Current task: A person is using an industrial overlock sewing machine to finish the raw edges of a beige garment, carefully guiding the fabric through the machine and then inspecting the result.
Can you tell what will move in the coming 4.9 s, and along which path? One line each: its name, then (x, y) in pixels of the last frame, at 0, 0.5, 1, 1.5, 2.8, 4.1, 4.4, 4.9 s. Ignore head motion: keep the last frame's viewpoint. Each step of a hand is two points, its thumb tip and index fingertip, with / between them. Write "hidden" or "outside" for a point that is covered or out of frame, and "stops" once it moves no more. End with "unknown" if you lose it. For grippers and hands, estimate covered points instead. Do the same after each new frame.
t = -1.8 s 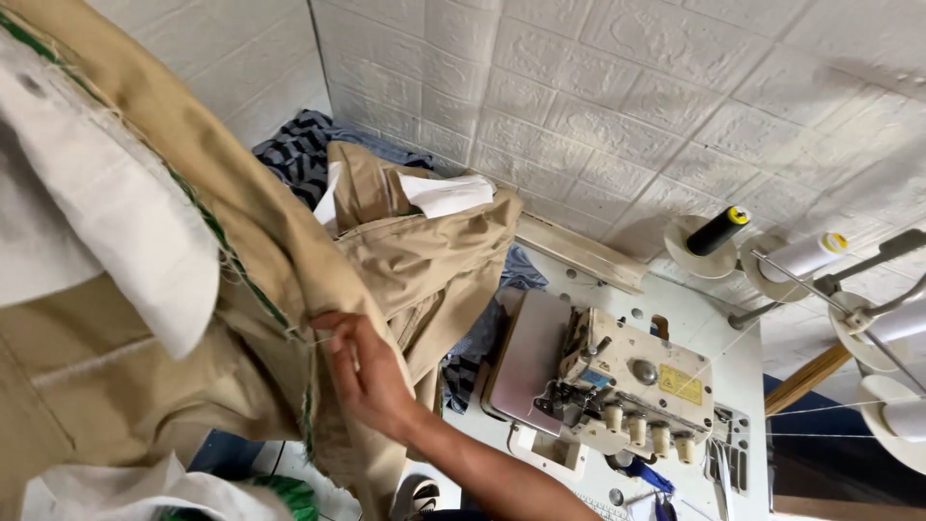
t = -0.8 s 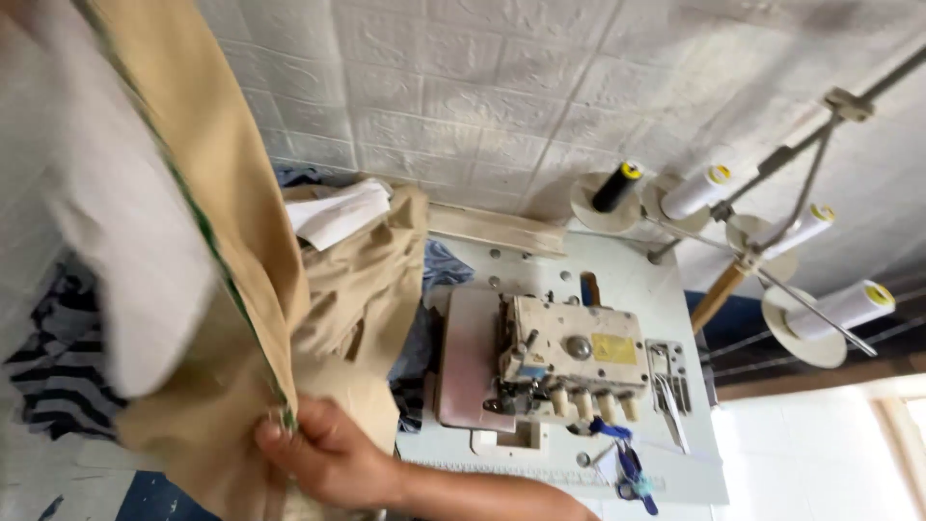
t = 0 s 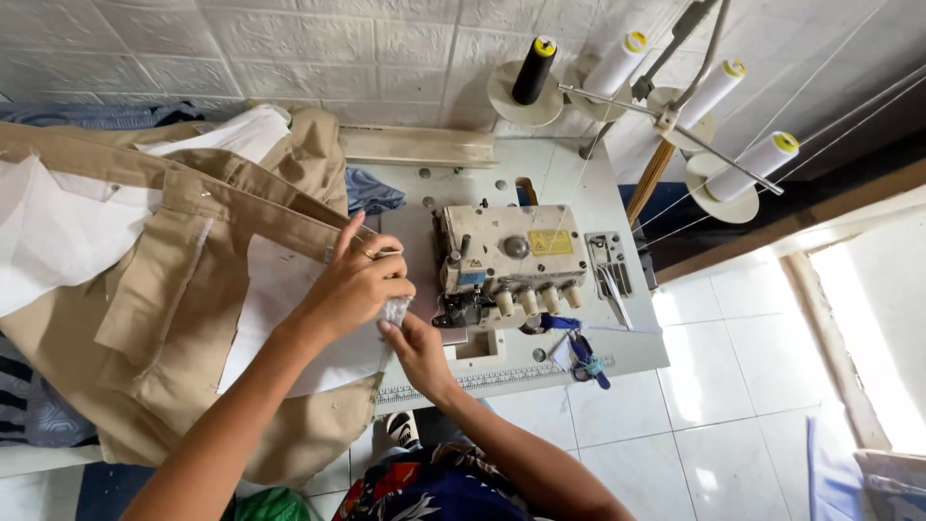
beige trousers with white pockets: (188, 311) (240, 316) (251, 317) (257, 322) stops
left hand: (402, 285)/(403, 290) (438, 323)/(448, 314) (447, 357)/(458, 339) (456, 348)/(466, 329) (450, 332)/(452, 324) (437, 301)/(442, 293) (437, 297)/(440, 289) (438, 292)/(433, 291)
right hand: (379, 326)/(380, 333) (436, 364)/(437, 375) (446, 367)/(447, 382) (461, 359)/(458, 373) (448, 374)/(451, 387) (458, 361)/(461, 374) stops

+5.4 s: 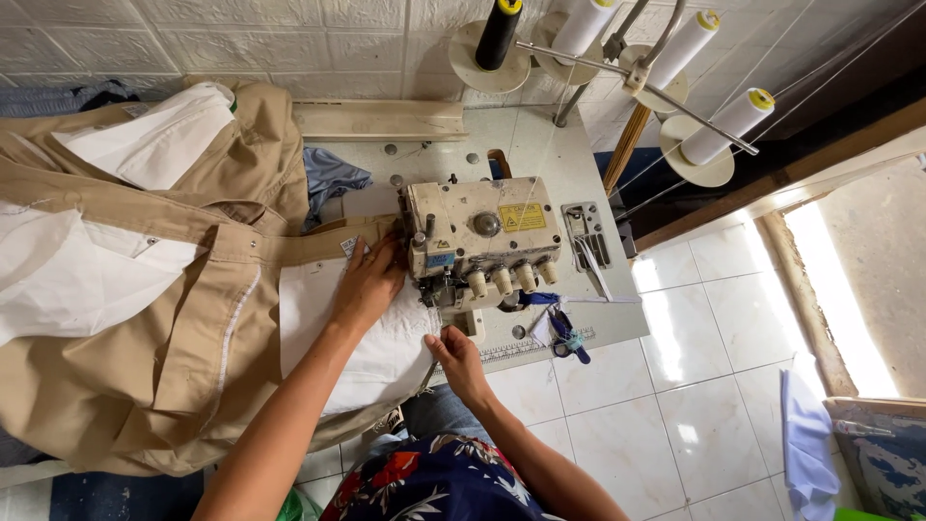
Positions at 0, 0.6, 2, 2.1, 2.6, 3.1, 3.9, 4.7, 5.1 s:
beige trousers with white pockets: (214, 316) (214, 315) (220, 289) (223, 289) (227, 295) (228, 294) (236, 277) (218, 284) (212, 294)
dark blue thread snips: (569, 334) (569, 334) (569, 334) (569, 334) (569, 334) (569, 334) (569, 334) (575, 307) (581, 319)
left hand: (408, 270)/(402, 270) (398, 264)/(398, 255) (387, 196)/(394, 184) (381, 193)/(397, 178) (393, 243)/(384, 234) (394, 224)/(385, 222) (390, 182)/(369, 179) (302, 398)/(282, 393) (283, 409)/(283, 407)
right hand: (426, 338)/(432, 351) (429, 322)/(434, 340) (431, 367)/(453, 378) (429, 372)/(449, 381) (429, 387)/(439, 396) (429, 378)/(429, 383) (424, 365)/(431, 374) (555, 306)/(559, 296) (417, 382)/(413, 381)

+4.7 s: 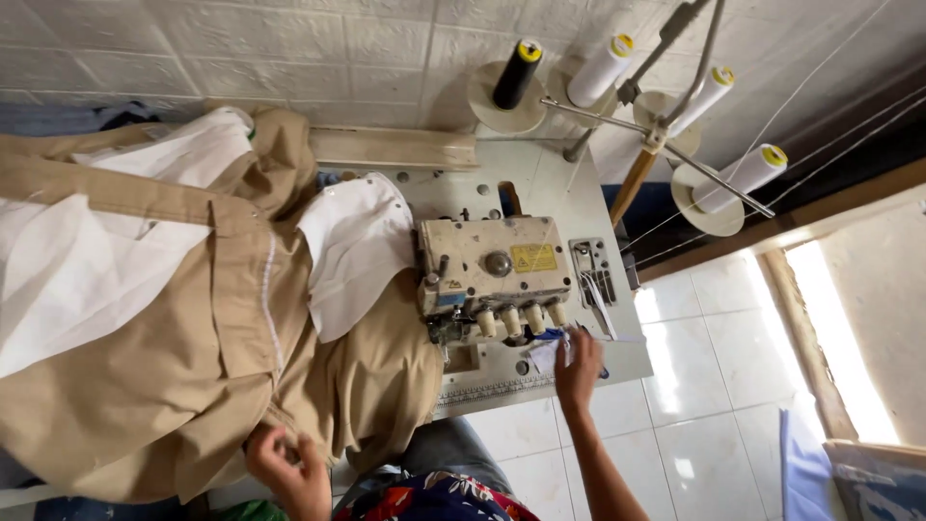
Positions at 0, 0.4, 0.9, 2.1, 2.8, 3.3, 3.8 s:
beige trousers with white pockets: (224, 311) (217, 321) (237, 328) (239, 319) (240, 311) (232, 313) (238, 308)
left hand: (301, 431)/(281, 425) (281, 443)/(281, 438) (227, 429)/(230, 419) (225, 338)/(228, 340) (248, 347)/(232, 336) (286, 402)/(283, 410) (285, 364)/(274, 392)
right hand: (559, 344)/(564, 334) (418, 419)/(414, 416) (435, 437)/(448, 445) (428, 403)/(445, 417) (426, 417)/(438, 430) (432, 424)/(449, 436) (432, 413)/(456, 424)

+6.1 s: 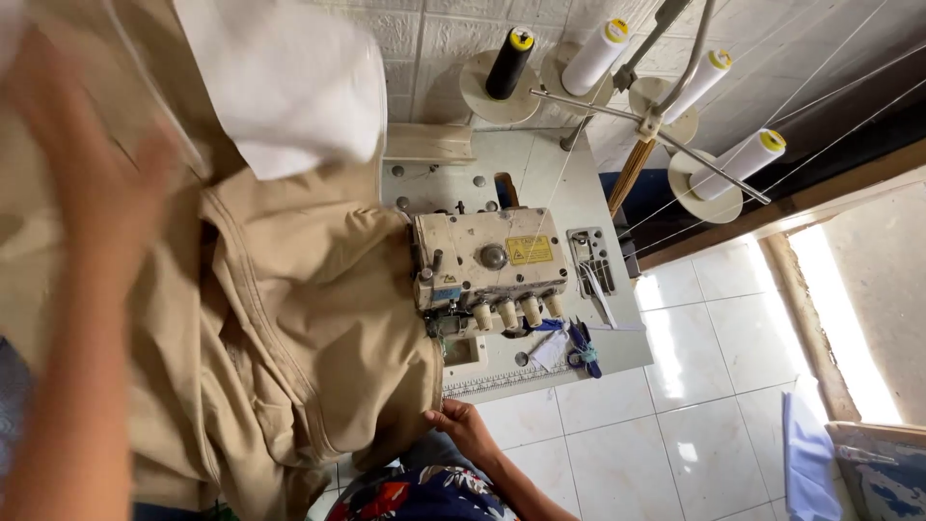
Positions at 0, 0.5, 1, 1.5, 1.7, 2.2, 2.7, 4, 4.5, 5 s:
beige trousers with white pockets: (224, 246) (217, 283) (225, 285) (226, 285) (227, 282) (226, 279) (226, 275) (222, 293) (216, 297) (210, 288)
left hand: (163, 116)/(49, 43) (315, 399)/(299, 414) (278, 407)/(274, 426) (277, 378)/(272, 396) (274, 362)/(269, 380) (269, 331)/(266, 344) (263, 288)/(259, 304) (434, 380)/(441, 357) (427, 387)/(437, 363) (432, 390)/(438, 359)
right hand: (426, 415)/(428, 424) (426, 429)/(429, 434) (437, 432)/(440, 442) (437, 412)/(447, 425) (436, 406)/(447, 420) (436, 394)/(443, 408) (436, 400)/(451, 411) (434, 397)/(437, 405) (431, 404)/(436, 410) (434, 416)/(424, 418)

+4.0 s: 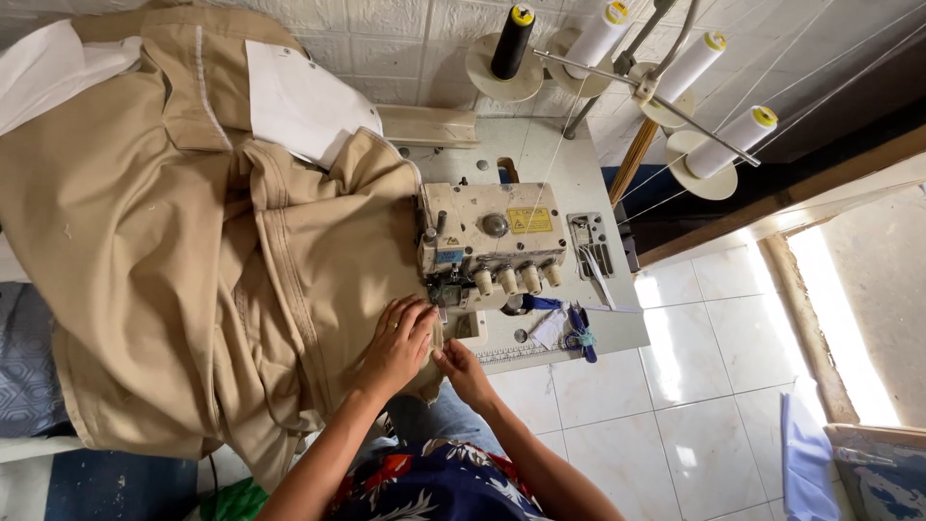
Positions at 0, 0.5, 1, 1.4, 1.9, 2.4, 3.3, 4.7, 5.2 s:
left hand: (431, 332)/(437, 309) (424, 339)/(434, 315) (428, 342)/(435, 311) (410, 345)/(438, 320) (338, 370)/(302, 359) (288, 369)/(288, 369) (292, 342)/(300, 349) (313, 303)/(310, 290) (421, 353)/(424, 321)
right hand: (431, 353)/(434, 361) (427, 361)/(432, 368) (430, 365)/(420, 368) (432, 381)/(450, 389) (435, 404)/(440, 412) (431, 415)/(431, 412) (431, 391)/(437, 395) (428, 329)/(433, 343) (425, 337)/(428, 350)

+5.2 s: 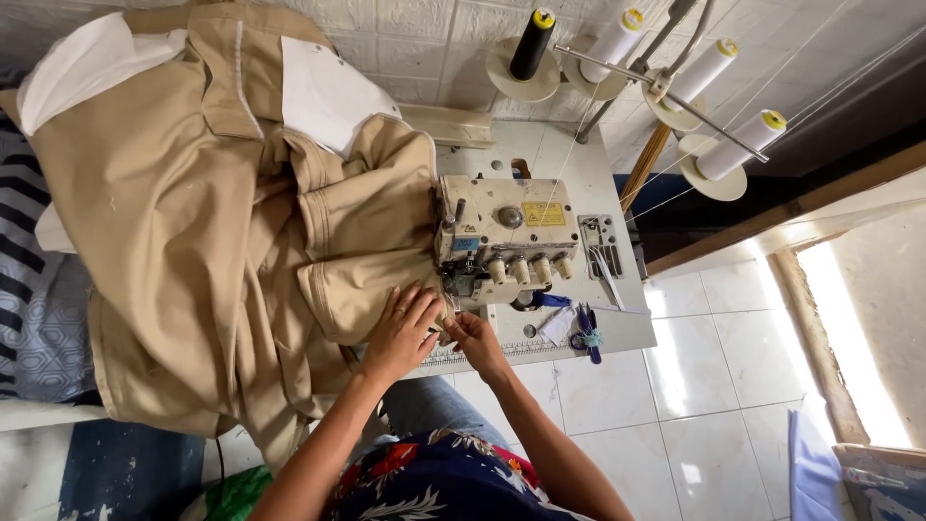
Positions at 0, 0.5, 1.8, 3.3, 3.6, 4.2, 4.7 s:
beige trousers with white pockets: (253, 224) (252, 207) (249, 217) (256, 206) (259, 207) (263, 200) (268, 195)
left hand: (438, 333)/(443, 302) (423, 329)/(439, 298) (430, 332)/(436, 326) (426, 309)/(442, 305) (425, 302)/(440, 301) (422, 283)/(433, 283) (427, 272)/(436, 270)
right hand: (442, 319)/(444, 332) (438, 314)/(438, 330) (450, 340)/(451, 345) (452, 309)/(451, 321) (452, 304)/(452, 320) (463, 291)/(467, 308) (580, 331)/(596, 327)

